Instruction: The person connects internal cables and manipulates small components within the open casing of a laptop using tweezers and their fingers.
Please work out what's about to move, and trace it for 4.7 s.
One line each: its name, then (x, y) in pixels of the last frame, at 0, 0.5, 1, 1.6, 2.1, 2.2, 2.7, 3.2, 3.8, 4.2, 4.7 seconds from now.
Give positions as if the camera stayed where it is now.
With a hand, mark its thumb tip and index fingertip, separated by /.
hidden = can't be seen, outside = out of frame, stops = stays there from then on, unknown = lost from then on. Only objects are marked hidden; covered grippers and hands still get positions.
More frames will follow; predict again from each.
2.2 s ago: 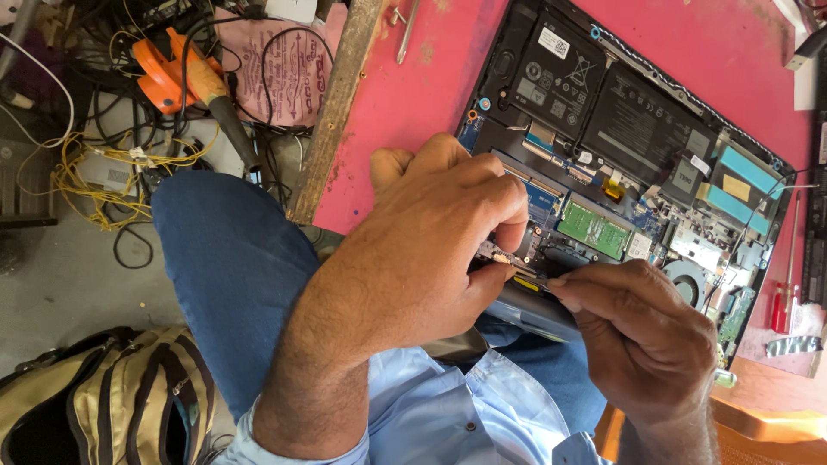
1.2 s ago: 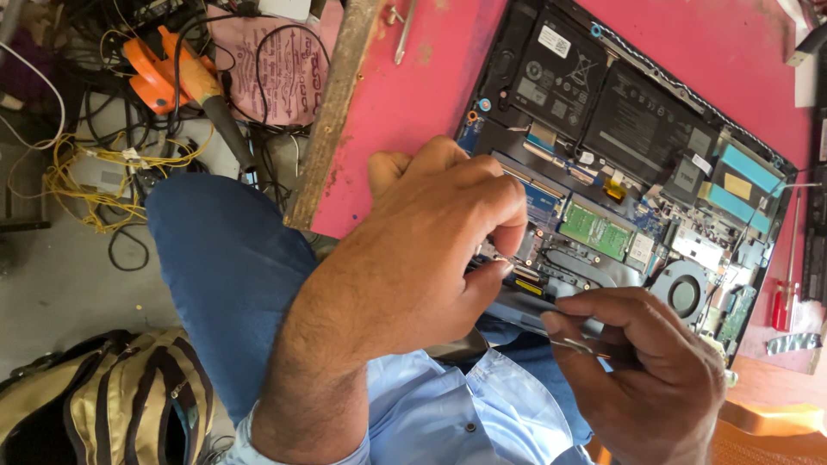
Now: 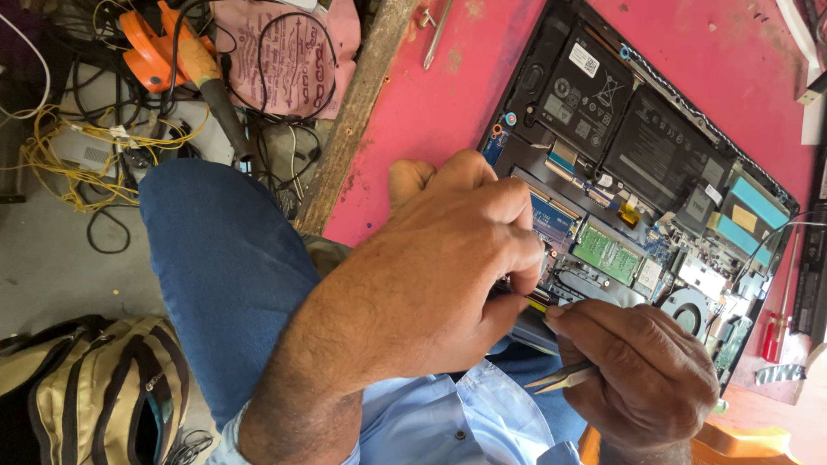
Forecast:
metal tweezers: (569, 376) (566, 378) (565, 385) (567, 381) (571, 376) (571, 371) (565, 367) (563, 366) (566, 377) (559, 389) (556, 392)
left hand: (513, 311)/(511, 302) (507, 338)/(507, 305) (499, 341)/(511, 309) (492, 338)/(499, 313) (498, 343)/(499, 319) (502, 345)/(500, 319) (503, 344)/(507, 310) (506, 338)/(514, 306) (511, 340)/(515, 303) (508, 341)/(510, 306) (509, 344)/(506, 309)
right hand: (564, 328)/(567, 304) (560, 326)/(566, 306) (553, 343)/(568, 312) (563, 320)/(566, 315) (548, 326)/(562, 315) (548, 323)/(560, 311) (540, 328)/(557, 313) (539, 327)/(560, 312) (539, 329)/(559, 315) (530, 340)/(547, 323) (529, 346)/(544, 326)

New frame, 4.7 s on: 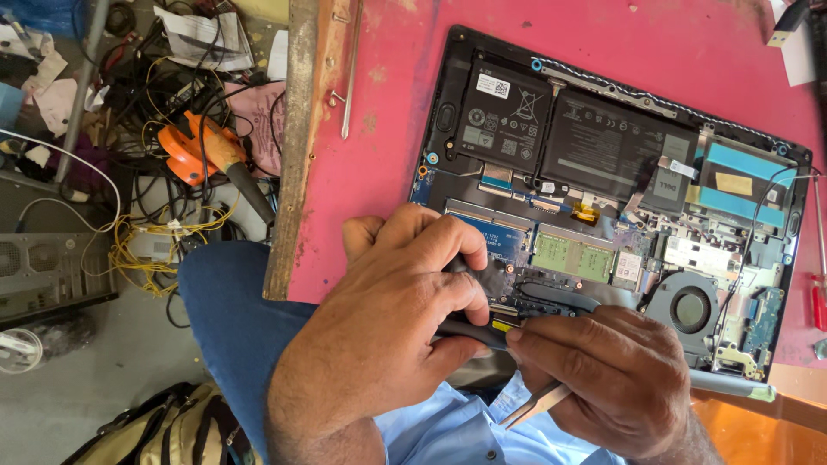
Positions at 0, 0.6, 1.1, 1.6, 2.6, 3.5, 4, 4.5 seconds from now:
metal tweezers: (543, 402) (542, 395) (537, 394) (530, 389) (552, 334) (537, 332) (530, 328) (527, 328)
right hand: (515, 358)/(518, 337) (516, 354)/(516, 332) (517, 355)/(512, 327) (509, 355)/(507, 325) (575, 358)/(566, 329) (561, 342)/(558, 326) (558, 344)/(551, 327) (551, 333)/(551, 324)

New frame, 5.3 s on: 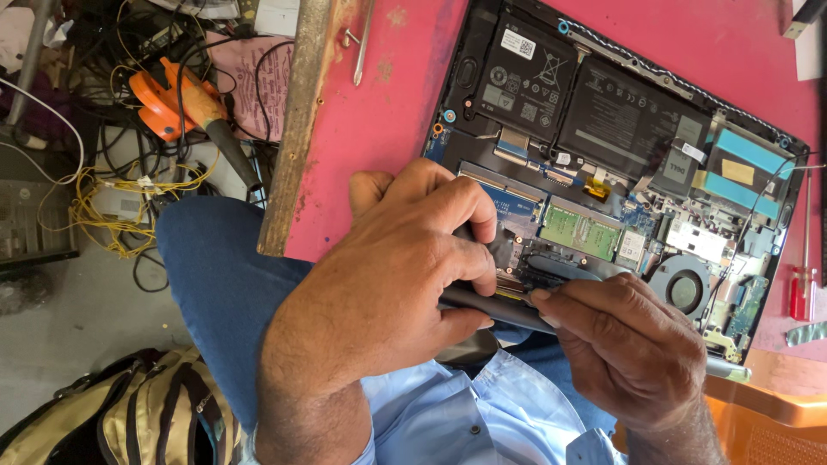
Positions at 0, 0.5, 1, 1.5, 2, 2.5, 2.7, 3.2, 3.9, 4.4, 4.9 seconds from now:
metal tweezers: (519, 294) (524, 297) (522, 297) (571, 330) (563, 411) (559, 384) (564, 384) (561, 388) (567, 388) (571, 389) (581, 384)
left hand: (482, 334)/(483, 302) (483, 339)/(479, 300) (484, 335)/(475, 301) (489, 336)/(475, 305) (481, 336)/(475, 309) (487, 340)/(471, 311) (486, 341)/(471, 310) (496, 350)/(467, 311) (480, 327)/(464, 312) (482, 333)/(472, 315) (482, 333)/(472, 315)
right hand: (545, 305)/(547, 291) (544, 306)/(549, 291) (538, 307)/(542, 289) (610, 351)/(586, 310) (528, 328)/(549, 313) (533, 313)/(541, 304) (531, 315)/(541, 306) (526, 312)/(537, 300) (528, 308)/(538, 297) (524, 312)/(534, 300) (525, 316)/(534, 302)

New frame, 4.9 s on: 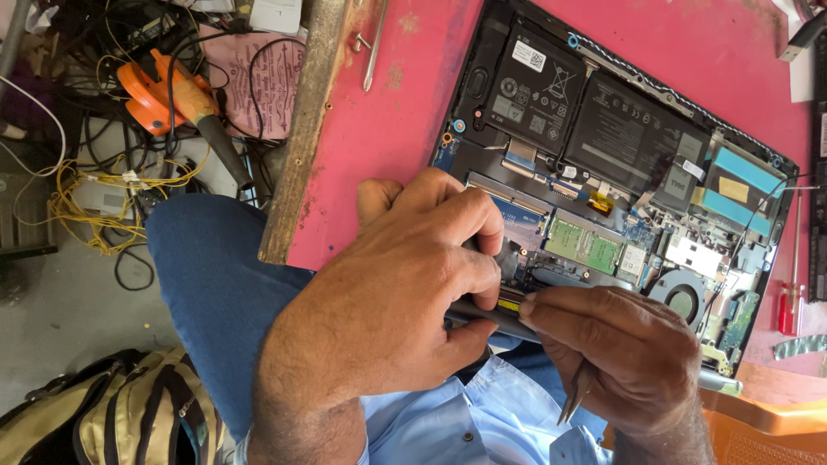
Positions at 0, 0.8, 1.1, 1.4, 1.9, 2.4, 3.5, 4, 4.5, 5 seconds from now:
metal tweezers: (578, 389) (606, 357) (602, 338) (588, 328) (587, 307) (562, 384) (546, 406) (569, 342) stops
left hand: (481, 338)/(474, 319) (481, 341)/(474, 325) (484, 340)/(476, 322) (482, 341)/(478, 324) (487, 341)/(480, 321) (481, 356)/(481, 326) (480, 350)/(483, 325) (480, 353)/(461, 335) (477, 345)/(443, 339) (478, 335)/(454, 339)
right hand: (522, 321)/(532, 307) (535, 325)/(535, 304) (532, 318)/(535, 291) (530, 317)/(532, 294) (531, 313)/(534, 299) (576, 353)/(514, 310) (572, 385)/(514, 306) (520, 320)/(524, 300) (518, 322)/(524, 303) (524, 315)/(529, 303)

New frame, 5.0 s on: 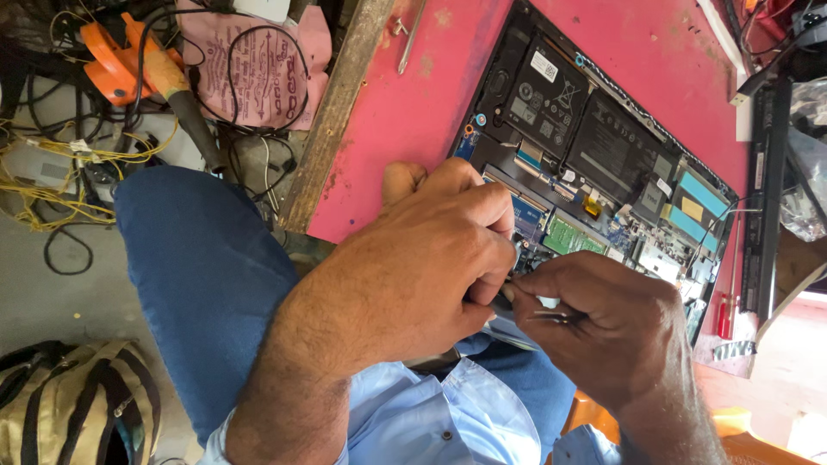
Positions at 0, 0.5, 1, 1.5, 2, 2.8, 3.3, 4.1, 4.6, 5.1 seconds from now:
metal tweezers: (556, 315) (576, 325) (581, 305) (590, 302) (560, 316) (518, 302) (524, 302) (518, 302) (509, 304) (510, 301)
left hand: (482, 309)/(463, 309) (483, 321)/(466, 305) (486, 322)/(465, 309) (488, 321)/(462, 313) (496, 323)/(481, 308) (492, 321)/(489, 306) (494, 319)/(488, 305) (488, 320)/(489, 307) (502, 325)/(495, 307) (500, 326)/(499, 304)
right hand: (518, 294)/(525, 282) (535, 305)/(539, 285) (533, 304)/(539, 289) (555, 321)/(559, 274) (586, 326)/(575, 301) (545, 330)/(541, 298) (547, 332)/(552, 304) (540, 332)/(538, 304) (527, 350)/(527, 311) (526, 344)/(527, 309)

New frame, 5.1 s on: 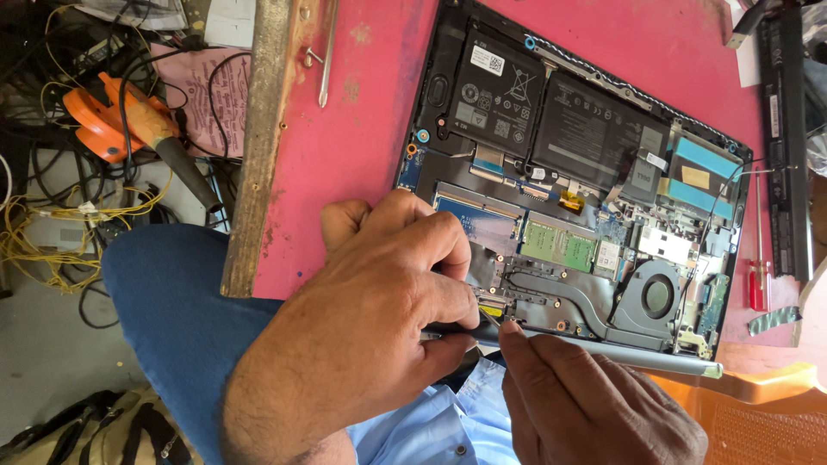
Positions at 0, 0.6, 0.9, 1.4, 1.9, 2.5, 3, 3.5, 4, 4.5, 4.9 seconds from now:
metal tweezers: (494, 320) (510, 331) (494, 325) (493, 323) (492, 322) (492, 324) (492, 324) (528, 329) (526, 327) (519, 324) (503, 323)
left hand: (472, 359)/(466, 337) (470, 360)/(466, 336) (466, 360)/(465, 332) (475, 365)/(460, 327) (466, 357)/(455, 328) (457, 355)/(454, 324) (465, 357)/(463, 322) stops
right hand: (516, 365)/(511, 329) (551, 364)/(541, 336) (547, 355)/(523, 325) (523, 349)/(513, 322) (523, 341)/(518, 320) (523, 341)/(506, 313) (531, 345)/(498, 310) (521, 333)/(528, 293) (514, 333)/(516, 296) (514, 334)/(505, 297) (513, 334)/(506, 300)

